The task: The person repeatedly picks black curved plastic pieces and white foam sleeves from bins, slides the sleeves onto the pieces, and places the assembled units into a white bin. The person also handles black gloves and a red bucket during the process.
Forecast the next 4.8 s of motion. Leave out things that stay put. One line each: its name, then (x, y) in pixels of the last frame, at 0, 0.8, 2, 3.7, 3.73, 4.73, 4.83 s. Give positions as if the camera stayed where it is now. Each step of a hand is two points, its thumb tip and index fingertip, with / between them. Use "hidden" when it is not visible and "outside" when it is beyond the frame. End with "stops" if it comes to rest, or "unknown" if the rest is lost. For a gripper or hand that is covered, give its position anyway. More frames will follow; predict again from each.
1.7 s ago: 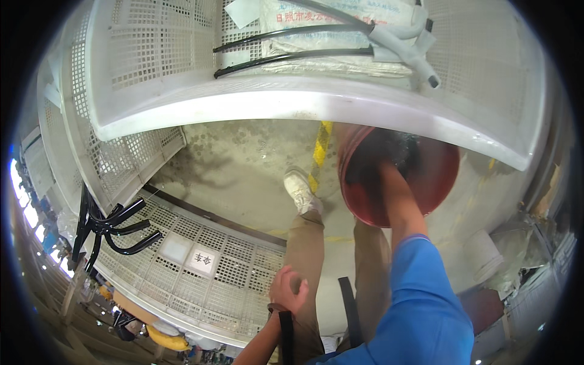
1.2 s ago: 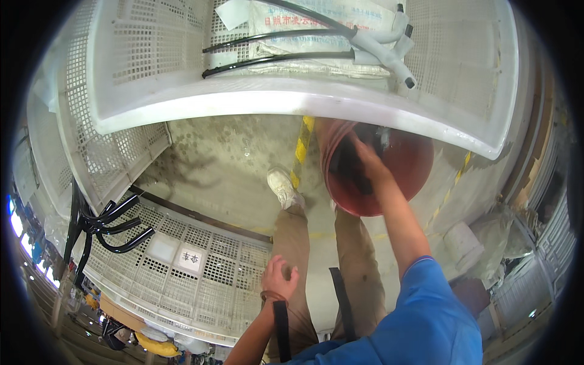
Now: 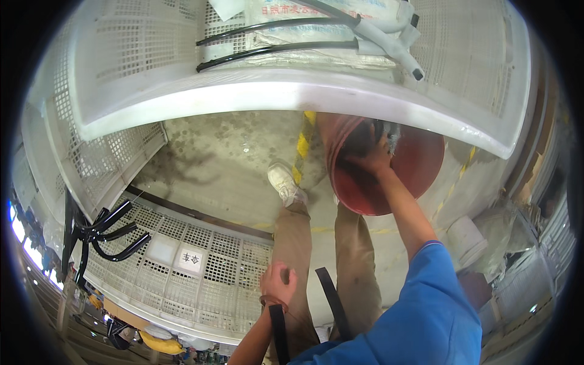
black foam grip sleeve: (377, 133) (395, 142) (471, 242) hidden hidden hidden hidden
left hand: (291, 272)/(283, 267) (297, 266)/(291, 264) (81, 200)/(90, 194) unknown
right hand: (349, 160)/(375, 125) (394, 143)/(390, 128) (461, 255)/(464, 258) unknown

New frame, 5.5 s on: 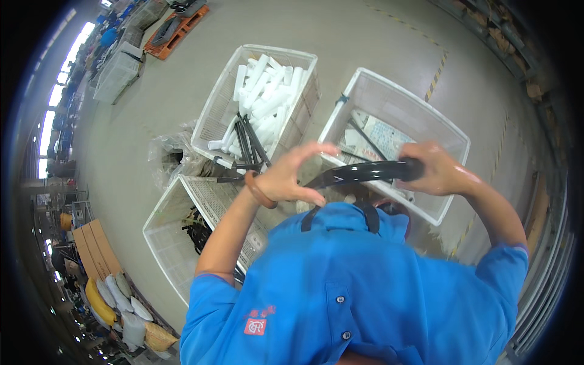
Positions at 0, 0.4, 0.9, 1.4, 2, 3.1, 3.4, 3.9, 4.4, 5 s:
black curved tube: (336, 175) (334, 181) (338, 219) (251, 216) (255, 221) (226, 190) (231, 173) (223, 178) (198, 182) (193, 219)
black foam grip sleeve: (415, 169) (450, 157) (398, 157) (285, 125) (267, 162) (239, 119) (234, 134) (220, 152) (193, 131) (182, 154)
white foam sleeve: hidden hidden hidden hidden hidden hidden hidden (280, 119) (274, 99) (289, 118)
left hand: (332, 202)/(337, 156) (339, 210)/(331, 210) (354, 231)/(342, 243) (263, 232)/(265, 234) (283, 223)/(274, 232) (239, 163)/(239, 167) (238, 159)/(236, 167) (225, 169)/(228, 175) (195, 167)/(203, 172) (187, 201)/(199, 205)
right hand: (402, 185)/(408, 168) (429, 149)/(435, 136) (372, 183)/(370, 171) (305, 128)/(294, 111) (273, 143)/(265, 142) (241, 138)/(236, 135) (271, 94)/(271, 91) (282, 108)/(281, 106) (297, 98)/(290, 88) (314, 127)/(308, 111)

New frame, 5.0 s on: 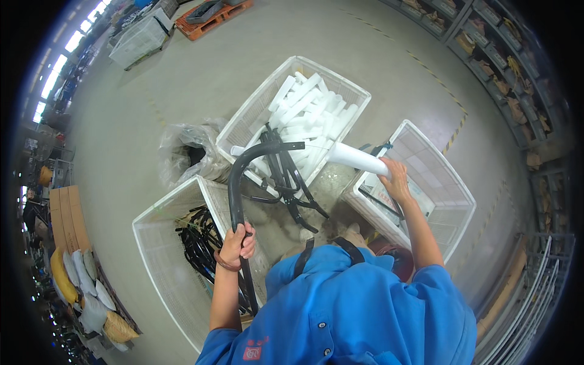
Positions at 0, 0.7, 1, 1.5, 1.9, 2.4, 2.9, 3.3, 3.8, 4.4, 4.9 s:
black curved tube: (241, 246) (271, 240) (276, 239) (275, 246) (282, 248) (316, 242) (342, 246) (320, 270) (371, 215) (390, 218) (384, 218)
black foam grip sleeve: (240, 164) (299, 160) (303, 163) (296, 172) (316, 186) (346, 218) (363, 247) hidden hidden hidden hidden
white foam sleeve: (360, 160) (371, 163) (376, 167) (375, 173) (378, 178) (373, 164) (380, 190) (399, 195) (443, 237) (424, 245) (410, 239)
left hand: (238, 224)/(249, 231) (303, 226)/(303, 236) (309, 230)/(306, 235) (303, 236)/(302, 243) (312, 247)/(307, 250) (347, 252)/(341, 256) (374, 263)/(369, 260) (375, 269)/(374, 262) (377, 217)/(381, 195) (314, 259)/(310, 255) (308, 263)/(306, 262)
right hand: (381, 176)/(382, 159) (401, 192)/(404, 164) (409, 196)/(404, 169) (406, 199)/(395, 180) (404, 202)/(398, 179) (381, 178)/(376, 166) (405, 196)/(401, 186) (380, 237)/(380, 234) (435, 230)/(437, 224) (431, 234)/(431, 228) (341, 205)/(338, 199)

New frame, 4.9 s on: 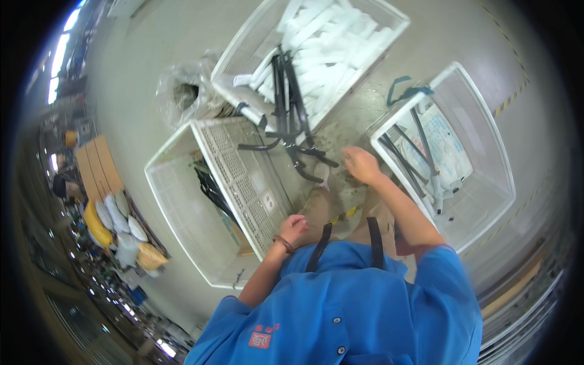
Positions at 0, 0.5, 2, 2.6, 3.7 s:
black curved tube: (303, 120) (315, 105) (331, 214) (413, 242) (412, 288)
black foam grip sleeve: hidden hidden (397, 225) (422, 287) (437, 316)
left hand: (302, 221)/(302, 218) (261, 212)/(255, 203) (333, 227)/(327, 232) (407, 262)/(390, 264) (404, 308)/(389, 308)
right hand: (350, 159)/(348, 150) (322, 137)/(335, 136) (400, 223)/(406, 223) (419, 282)/(429, 279) (432, 314)/(446, 311)

